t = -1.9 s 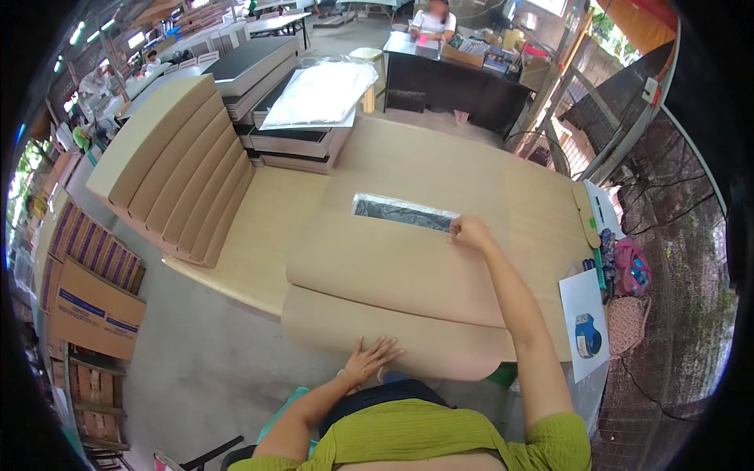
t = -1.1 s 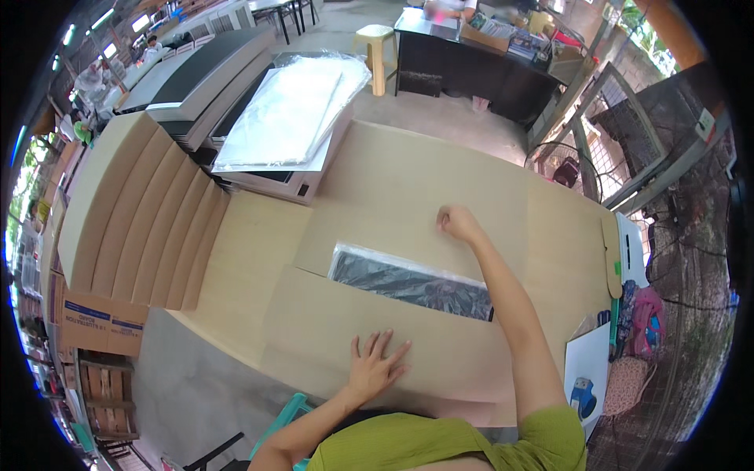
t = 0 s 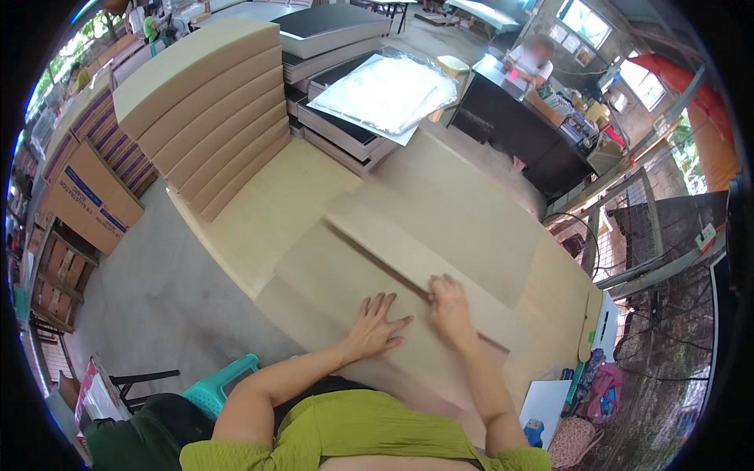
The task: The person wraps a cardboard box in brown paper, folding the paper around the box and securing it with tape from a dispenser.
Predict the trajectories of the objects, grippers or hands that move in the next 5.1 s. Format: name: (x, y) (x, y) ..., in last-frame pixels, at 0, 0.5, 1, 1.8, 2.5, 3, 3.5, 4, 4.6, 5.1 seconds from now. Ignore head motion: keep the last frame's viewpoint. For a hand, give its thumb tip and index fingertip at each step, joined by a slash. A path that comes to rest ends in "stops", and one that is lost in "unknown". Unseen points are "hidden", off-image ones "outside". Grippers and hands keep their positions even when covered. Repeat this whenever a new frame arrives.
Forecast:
brown wrapping paper sheet: (401, 277) (406, 287) (411, 289) (406, 299) (394, 303) (403, 301) (398, 305) (391, 302) (400, 309) (398, 325)
left hand: (401, 339)/(410, 314) (414, 330)/(399, 290) (411, 329)/(402, 291) (405, 321)/(403, 298) (384, 343)/(377, 304) (405, 332)/(391, 295) (381, 318)/(381, 291) (340, 320)/(380, 282) (339, 316)/(378, 282) (332, 321)/(370, 282)
right hand: (436, 297)/(434, 287) (426, 296)/(426, 289) (420, 301)/(422, 299) (418, 315)/(419, 311) (411, 309)/(411, 306) (423, 300)/(425, 302) (393, 328)/(407, 311) (375, 348)/(404, 308) (382, 357)/(426, 328) (402, 368)/(419, 340)

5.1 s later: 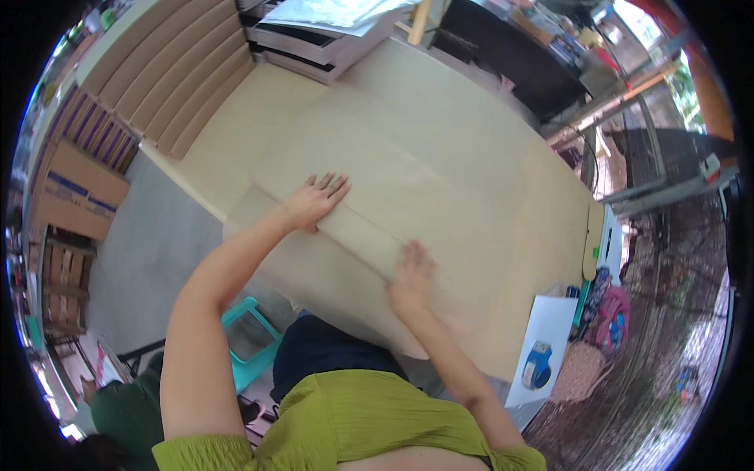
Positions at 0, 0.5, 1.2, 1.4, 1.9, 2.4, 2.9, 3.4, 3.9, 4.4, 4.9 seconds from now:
brown wrapping paper sheet: (383, 230) (387, 216) (366, 193) (381, 197) (384, 202) (381, 208) (390, 207) (384, 215) (380, 217) (388, 212) (377, 213)
left hand: (311, 233)/(348, 184) (320, 230)/(353, 186) (323, 234)/(353, 193) (324, 232)/(353, 190) (325, 230)/(358, 183) (324, 232)/(330, 185) (387, 237)/(369, 196) (396, 252)/(370, 201) (390, 251)/(372, 207) (332, 163)/(315, 136) (389, 249)/(371, 208)
right hand: (392, 281)/(408, 246) (434, 295)/(444, 249) (375, 150)/(370, 133) (436, 192)/(432, 178) (387, 239)/(402, 209) (396, 223)/(396, 204) (397, 212)/(396, 206) (404, 210)/(406, 213) (396, 220)/(398, 219) (396, 229)/(396, 223) (400, 219)/(401, 217)

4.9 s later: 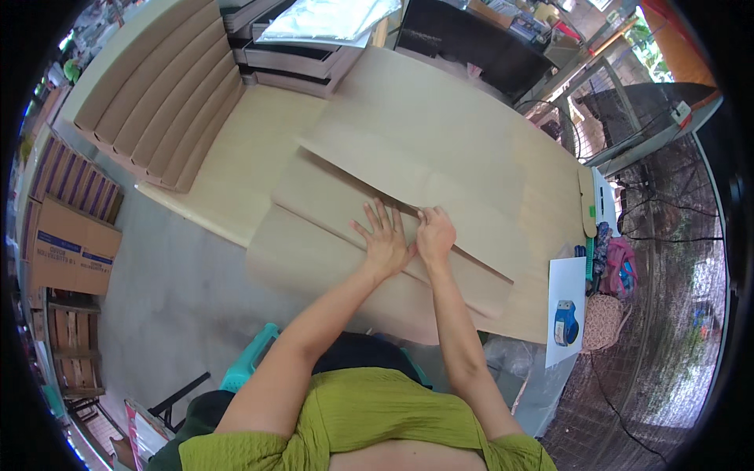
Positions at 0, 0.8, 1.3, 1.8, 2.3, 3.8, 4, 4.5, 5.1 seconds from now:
brown wrapping paper sheet: (398, 212) (413, 219) (419, 226) (407, 248) (385, 213) (396, 228) (396, 233) (405, 211) (392, 220)
blue tape dispenser: (565, 324) (565, 324) (571, 321) (568, 261) (371, 200) (502, 296) (469, 240) (389, 206) (471, 240)
left hand: (416, 243)/(390, 209) (339, 244)/(360, 202) (333, 242)/(354, 200) (336, 242)/(356, 201) (341, 244)/(344, 186) (347, 239)/(374, 200) (342, 243)/(367, 204) (344, 248)/(349, 189) (343, 248)/(360, 194)
right hand: (422, 213)/(421, 211) (392, 265)/(407, 222) (555, 331)/(578, 319) (550, 281)/(574, 252) (385, 222)/(372, 184) (507, 292)/(499, 285) (485, 263)/(473, 227) (395, 230)/(396, 193) (462, 258)/(477, 227)

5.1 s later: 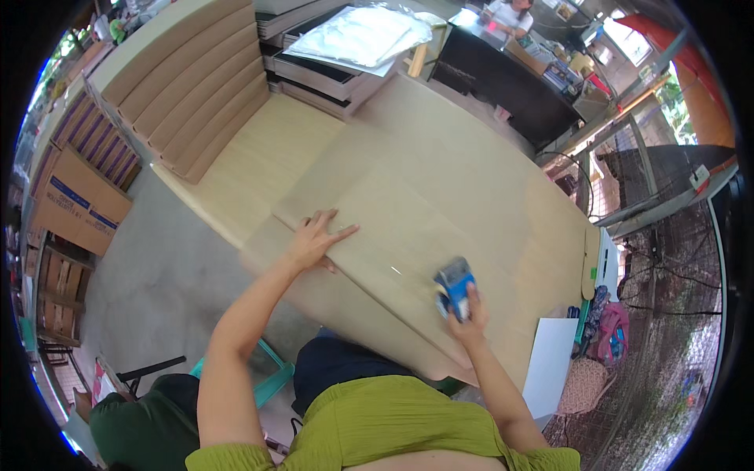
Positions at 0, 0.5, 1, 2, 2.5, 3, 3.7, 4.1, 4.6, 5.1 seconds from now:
brown wrapping paper sheet: (383, 253) (388, 259) (398, 244) (430, 239) (443, 256) (447, 257) (446, 243) (441, 249) (452, 243) (447, 243)
blue tape dispenser: (455, 288) (366, 215) (495, 313) (524, 364) stops
left hand: (331, 270)/(357, 221) (335, 269)/(342, 214) (341, 260)/(351, 221) (403, 208)/(390, 202) (411, 390)/(427, 364) (431, 346)/(425, 328) (407, 359)/(403, 346) (420, 283)/(439, 262) stops
right hand: (444, 304)/(463, 277) (368, 243)/(378, 208) (478, 335)/(504, 315) (484, 276)/(476, 274) (445, 336)/(455, 321) (463, 334)/(469, 290) (445, 315)/(475, 288) (442, 318)/(478, 306) (339, 322)/(350, 315) (445, 316)/(441, 313)

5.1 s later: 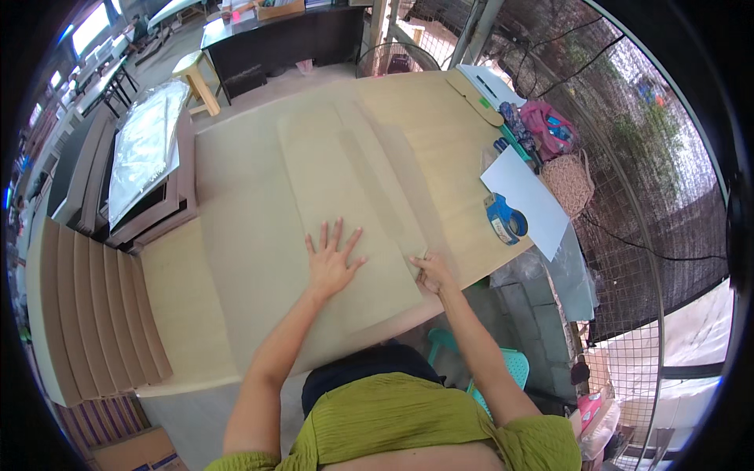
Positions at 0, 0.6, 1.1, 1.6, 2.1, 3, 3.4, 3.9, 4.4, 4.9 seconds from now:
left hand: (364, 259)/(358, 230) (321, 310)/(362, 271) (342, 291)/(367, 264) (334, 289)/(364, 262) (339, 294)/(364, 263) (341, 286)/(363, 268) (337, 283)/(363, 273) (353, 284)/(362, 256) (371, 287)/(354, 237) (365, 278)/(352, 235)
right hand: (410, 257)/(406, 258) (368, 344)/(364, 336) (370, 306)/(378, 300) (367, 290)/(382, 275) (371, 344)/(381, 328) (344, 291)/(343, 291) (402, 296)/(397, 304) (459, 248)/(453, 243) (404, 268)/(382, 227) (380, 275)/(356, 228)

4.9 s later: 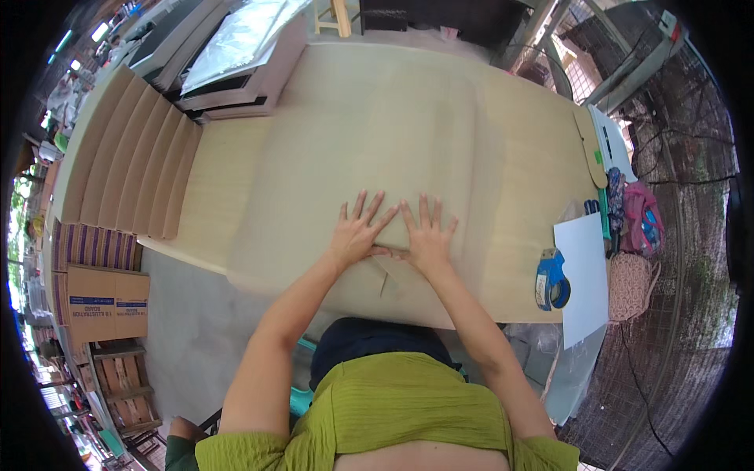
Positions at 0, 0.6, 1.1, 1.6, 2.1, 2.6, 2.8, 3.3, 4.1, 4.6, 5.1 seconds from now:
brown wrapping paper sheet: (412, 177) (411, 170) (407, 173) (409, 176) (413, 176) (412, 171) (412, 169) (408, 158) (414, 166) (418, 169) (420, 164)
left hand: (385, 255)/(395, 208) (371, 255)/(387, 209) (367, 251)/(383, 208) (366, 294)/(382, 257) (369, 293)/(383, 255) (376, 271)/(382, 254) (378, 259)/(376, 254) (364, 264)/(358, 233) (397, 248)/(401, 219) (392, 242)/(388, 235) (392, 242)/(388, 235)
right hand: (400, 260)/(402, 204) (401, 261)/(403, 207) (399, 257)/(402, 204) (402, 262)/(403, 220) (423, 292)/(421, 264) (421, 273)/(422, 259) (419, 273)/(419, 260) (419, 252)/(416, 246) (415, 246)/(417, 242) (435, 264)/(437, 235) (435, 257)/(442, 234)

